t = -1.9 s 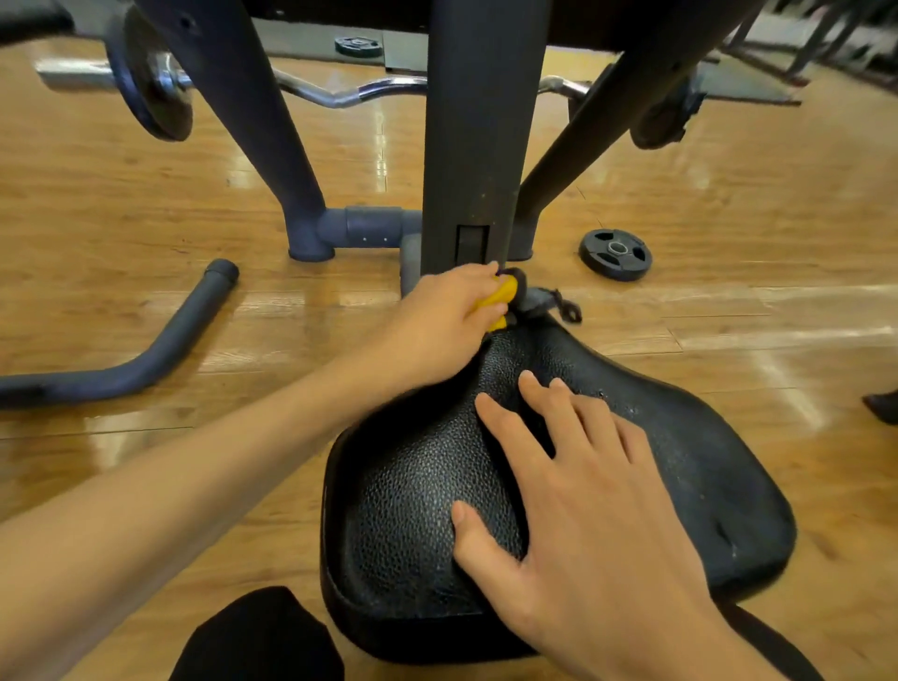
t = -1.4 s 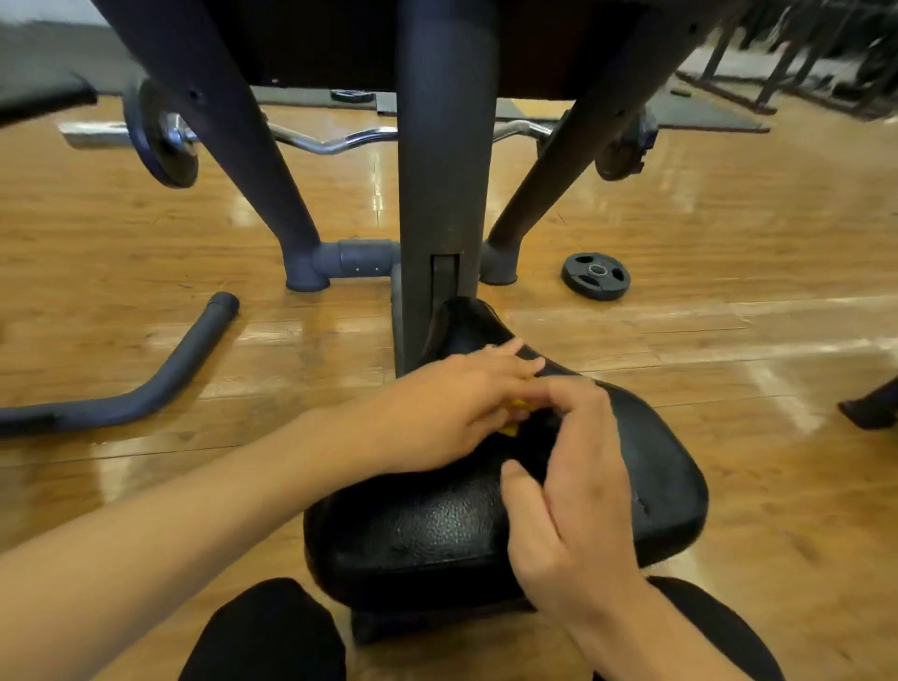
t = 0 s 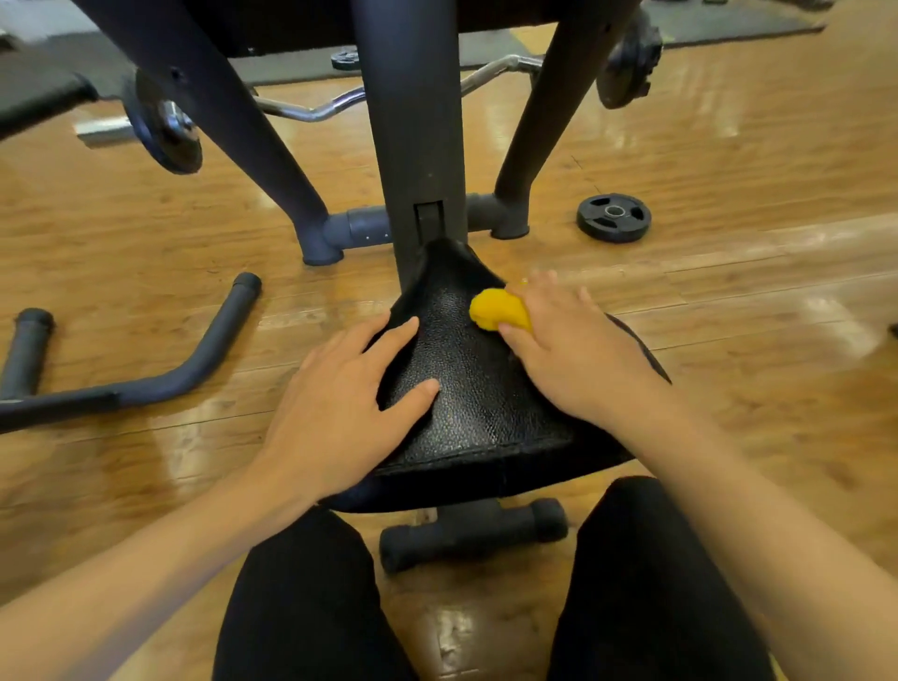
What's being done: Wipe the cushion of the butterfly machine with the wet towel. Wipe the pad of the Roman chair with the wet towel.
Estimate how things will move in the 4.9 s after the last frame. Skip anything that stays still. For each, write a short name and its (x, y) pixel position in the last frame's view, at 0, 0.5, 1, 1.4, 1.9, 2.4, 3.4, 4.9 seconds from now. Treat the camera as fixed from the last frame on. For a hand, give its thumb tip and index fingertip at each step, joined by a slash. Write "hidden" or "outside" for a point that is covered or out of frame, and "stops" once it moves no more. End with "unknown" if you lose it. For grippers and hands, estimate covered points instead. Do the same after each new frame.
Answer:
yellow towel: (500, 310) (586, 353) (579, 370) (585, 362) (482, 259) (546, 298) (540, 383) hidden
left hand: (433, 380)/(420, 314) (434, 380)/(443, 326) stops
right hand: (501, 320)/(508, 287) (588, 381)/(576, 315) (595, 404)/(565, 356) (592, 396)/(586, 336) (478, 271)/(468, 268) (533, 301)/(543, 322) (494, 401)/(519, 357) unknown

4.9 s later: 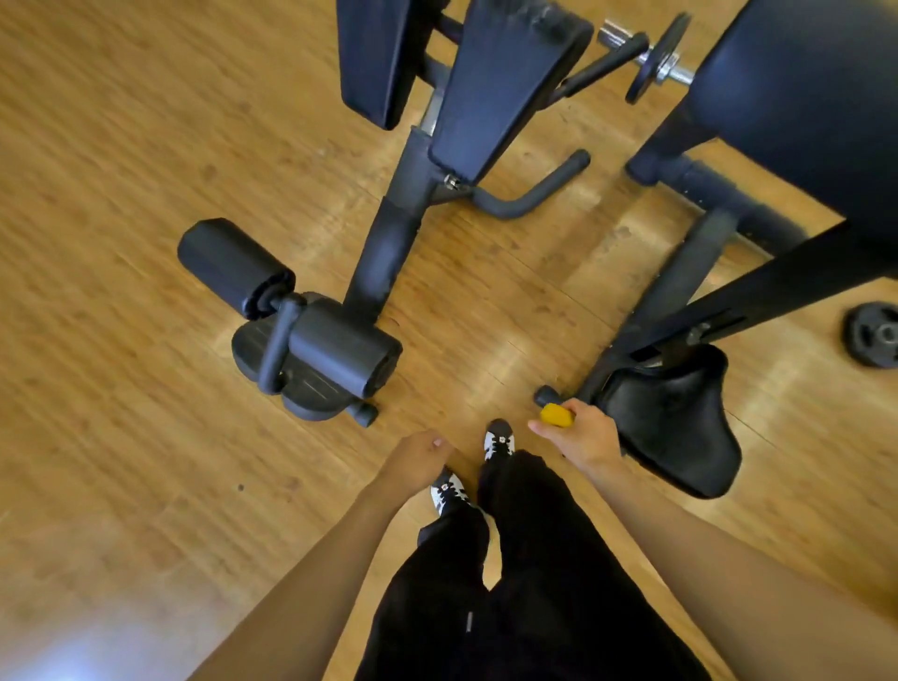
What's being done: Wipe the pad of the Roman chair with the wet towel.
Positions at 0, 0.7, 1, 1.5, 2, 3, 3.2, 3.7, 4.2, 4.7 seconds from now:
yellow towel: (557, 416) (563, 201) (575, 123) (575, 3) (577, 10) (567, 8) (566, 4) outside outside outside
left hand: (445, 443)/(444, 460) (438, 216)/(432, 231) (446, 148)/(442, 155) outside outside (503, 6)/outside (502, 12)/outside outside/(476, 5) (508, 1)/(474, 8) (497, 10)/(473, 8)
right hand: (528, 419)/(554, 426) (538, 202)/(556, 208) (558, 104)/(562, 133) outside/(576, 6) outside/(574, 10) outside/(564, 4) outside outside/(538, 4) outside outside

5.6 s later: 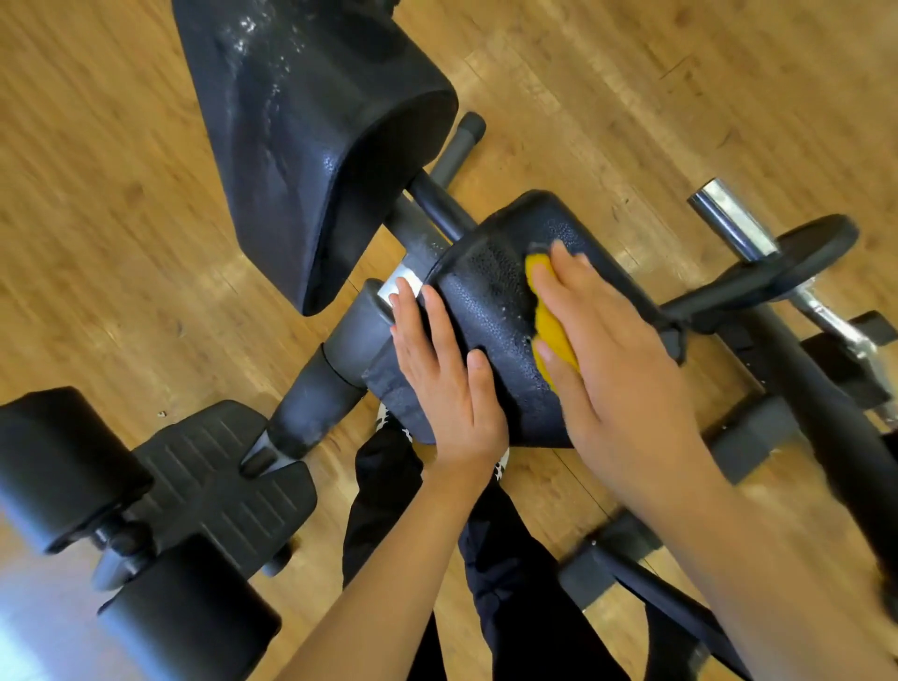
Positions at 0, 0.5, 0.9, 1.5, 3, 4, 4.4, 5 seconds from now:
yellow towel: (549, 320) (421, 247) (512, 319) (510, 294) (618, 359) (578, 440) (640, 389) (615, 400)
left hand: (465, 335)/(416, 286) (469, 339)/(415, 279) (464, 334)/(418, 286) (464, 335)/(418, 282) (456, 334)/(417, 288) (496, 391)/(516, 319) (497, 397)/(530, 347) (504, 405)/(519, 340)
right hand: (547, 340)/(544, 269) (437, 265)/(424, 231) (508, 316)/(512, 244) (496, 269)/(524, 218) (627, 340)/(634, 298) (600, 440)/(622, 407) (669, 396)/(680, 359) (649, 412)/(686, 384)

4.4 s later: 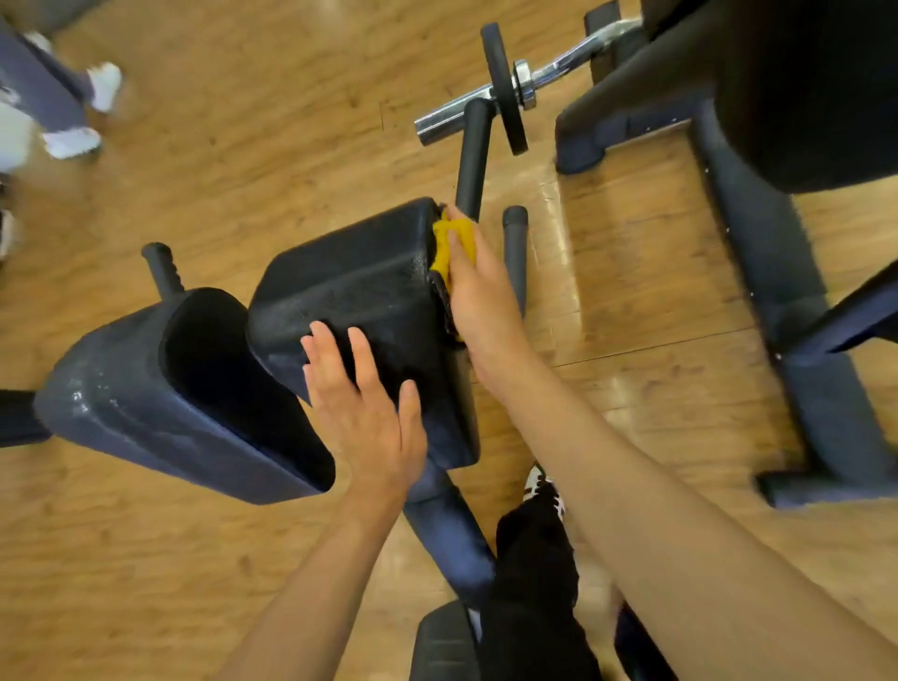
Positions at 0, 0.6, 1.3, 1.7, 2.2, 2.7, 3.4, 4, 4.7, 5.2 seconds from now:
yellow towel: (450, 248) (453, 273) (458, 249) (472, 359) (469, 400) (482, 436) (473, 418) (442, 369) (401, 388) (428, 421)
left hand: (400, 370)/(349, 323) (402, 368)/(345, 328) (405, 369)/(354, 329) (402, 368)/(350, 331) (403, 370)/(352, 329) (403, 369)/(350, 330) (404, 368)/(353, 329) (348, 410)/(320, 366) (228, 405)/(205, 362) (227, 402)/(204, 360)
right hand: (450, 229)/(446, 206) (458, 250)/(468, 208) (452, 226)/(450, 192) (474, 340)/(468, 303) (460, 386)/(462, 338) (482, 414)/(473, 387) (475, 392)/(471, 362) (437, 361)/(456, 304) (396, 387)/(373, 359) (430, 420)/(410, 398)

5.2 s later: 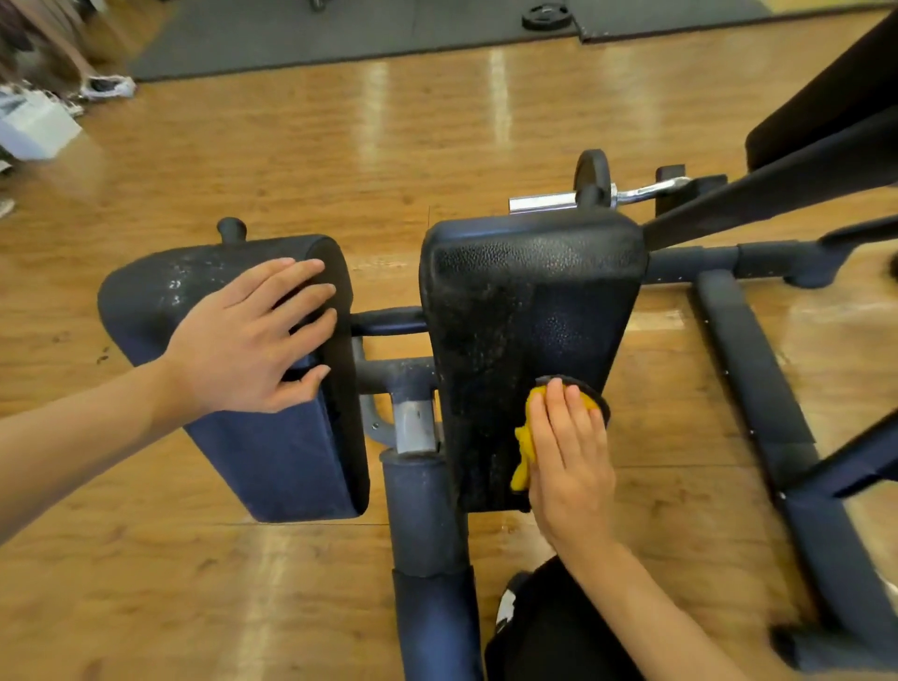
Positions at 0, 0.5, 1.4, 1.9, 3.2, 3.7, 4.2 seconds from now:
yellow towel: (547, 424) (525, 428) (487, 304) (476, 472) (488, 463) (550, 288) (565, 257)
right hand: (538, 431)/(545, 388) (512, 437)/(525, 389) (483, 312)/(485, 261) (489, 478)/(456, 440) (486, 474)/(480, 426) (561, 277)/(581, 227) (576, 242)/(604, 188)

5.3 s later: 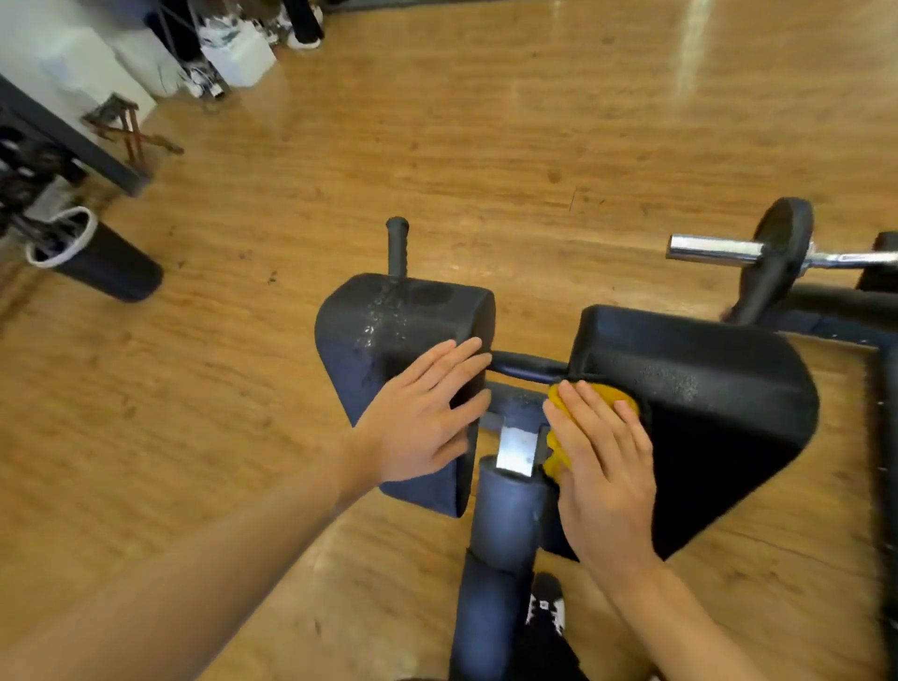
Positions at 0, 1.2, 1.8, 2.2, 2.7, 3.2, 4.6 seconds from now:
yellow towel: (575, 421) (420, 294) (382, 280) (343, 283) (344, 321) (411, 340) (321, 316)
left hand: (466, 418)/(473, 389) (385, 363)/(342, 381) (385, 359)/(346, 387) (388, 367)/(345, 384) (385, 362)/(343, 382) (380, 379)/(343, 383) (382, 381)/(348, 382)
right hand: (576, 431)/(556, 394) (412, 295)/(393, 275) (369, 299)/(358, 279) (332, 283)/(317, 269) (342, 342)/(311, 319) (436, 368)/(388, 349) (314, 324)/(299, 303)

